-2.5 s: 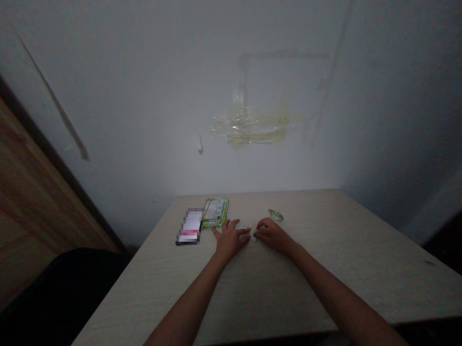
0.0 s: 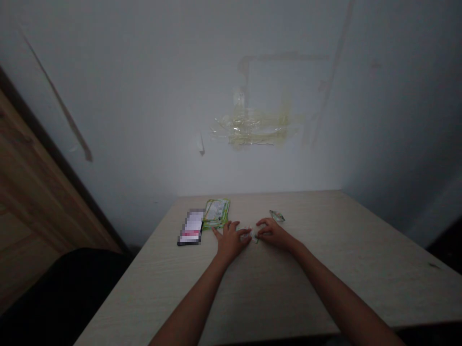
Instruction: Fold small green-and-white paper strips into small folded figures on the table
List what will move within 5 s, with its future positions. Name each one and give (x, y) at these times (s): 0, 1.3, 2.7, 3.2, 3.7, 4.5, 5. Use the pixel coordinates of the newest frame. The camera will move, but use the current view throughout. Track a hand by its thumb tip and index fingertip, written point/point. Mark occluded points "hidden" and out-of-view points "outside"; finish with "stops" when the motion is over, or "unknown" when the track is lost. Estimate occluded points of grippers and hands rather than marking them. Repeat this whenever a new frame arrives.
right hand: (259, 237)/(259, 238) (264, 231)/(259, 228) (259, 239)/(255, 236) (257, 241)/(254, 237) (256, 241)/(254, 237) (256, 235)/(255, 236) (256, 233)/(256, 233)

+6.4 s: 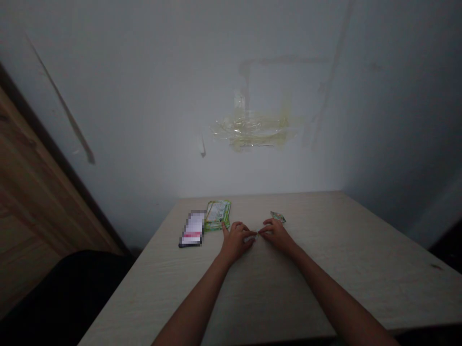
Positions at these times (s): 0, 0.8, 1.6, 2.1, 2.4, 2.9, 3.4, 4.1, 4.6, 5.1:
right hand: (262, 234)/(260, 233) (263, 233)/(265, 227) (263, 231)/(265, 227) (263, 230)/(265, 226) (262, 230)/(264, 226) (261, 232)/(263, 229) (261, 234)/(263, 229) (261, 233)/(264, 229) (263, 230)/(264, 227) (264, 229)/(266, 226)

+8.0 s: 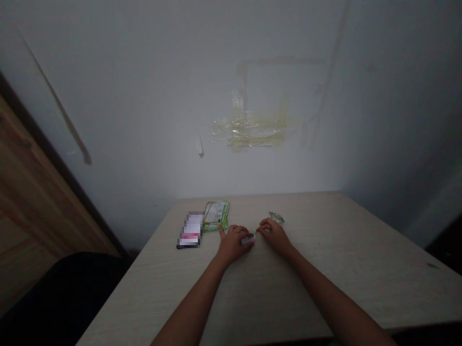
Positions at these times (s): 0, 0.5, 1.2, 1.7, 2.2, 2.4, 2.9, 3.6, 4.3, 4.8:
left hand: (253, 244)/(254, 236) (248, 239)/(247, 230) (250, 240)/(249, 232) (250, 242)/(251, 234) (247, 240)/(247, 229) (246, 241)/(249, 231) (244, 237)/(247, 228) (245, 238)/(245, 234) (244, 235)/(244, 235) (244, 234)/(243, 236)
right hand: (262, 230)/(260, 226) (260, 235)/(257, 235) (257, 240)/(255, 241) (259, 238)/(252, 234) (263, 235)/(255, 227) (261, 234)/(254, 224) (260, 234)/(254, 231) (264, 232)/(259, 230) stops

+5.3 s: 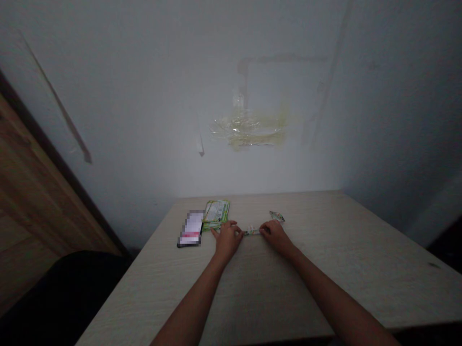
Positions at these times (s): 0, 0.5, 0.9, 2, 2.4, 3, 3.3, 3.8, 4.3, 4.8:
left hand: (243, 232)/(242, 234) (243, 232)/(241, 234) (244, 233)/(252, 229) (250, 235)/(252, 234) (250, 237)/(252, 234) (252, 240)/(253, 234) stops

